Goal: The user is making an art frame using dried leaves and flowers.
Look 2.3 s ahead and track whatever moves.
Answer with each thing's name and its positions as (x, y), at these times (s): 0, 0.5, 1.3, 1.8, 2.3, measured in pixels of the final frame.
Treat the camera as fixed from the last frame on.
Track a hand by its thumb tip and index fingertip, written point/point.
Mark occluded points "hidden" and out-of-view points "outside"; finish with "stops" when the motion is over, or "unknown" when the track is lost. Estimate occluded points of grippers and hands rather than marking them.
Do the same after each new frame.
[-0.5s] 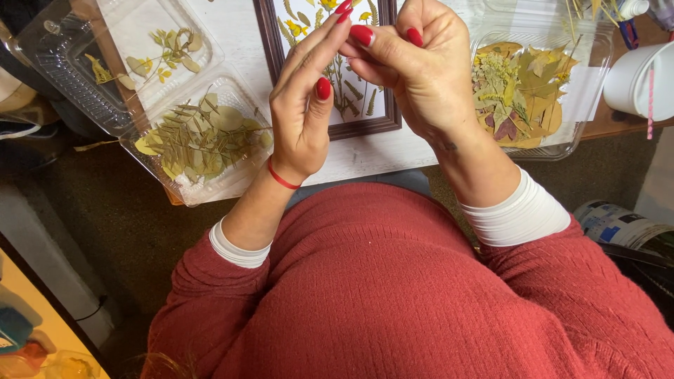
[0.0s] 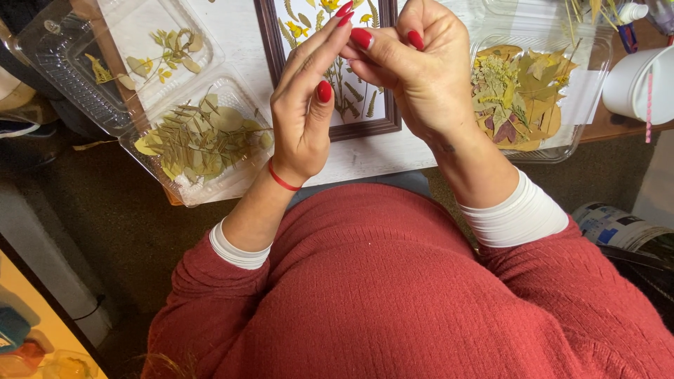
left hand: (324, 88)/(341, 33) (325, 88)/(340, 31) (323, 88)/(337, 32) (302, 75)/(339, 36) (299, 80)/(327, 44)
right hand: (374, 31)/(410, 38) (372, 31)/(408, 40) (371, 32)/(407, 41) (370, 32)/(411, 39) (422, 8)/(433, 12)

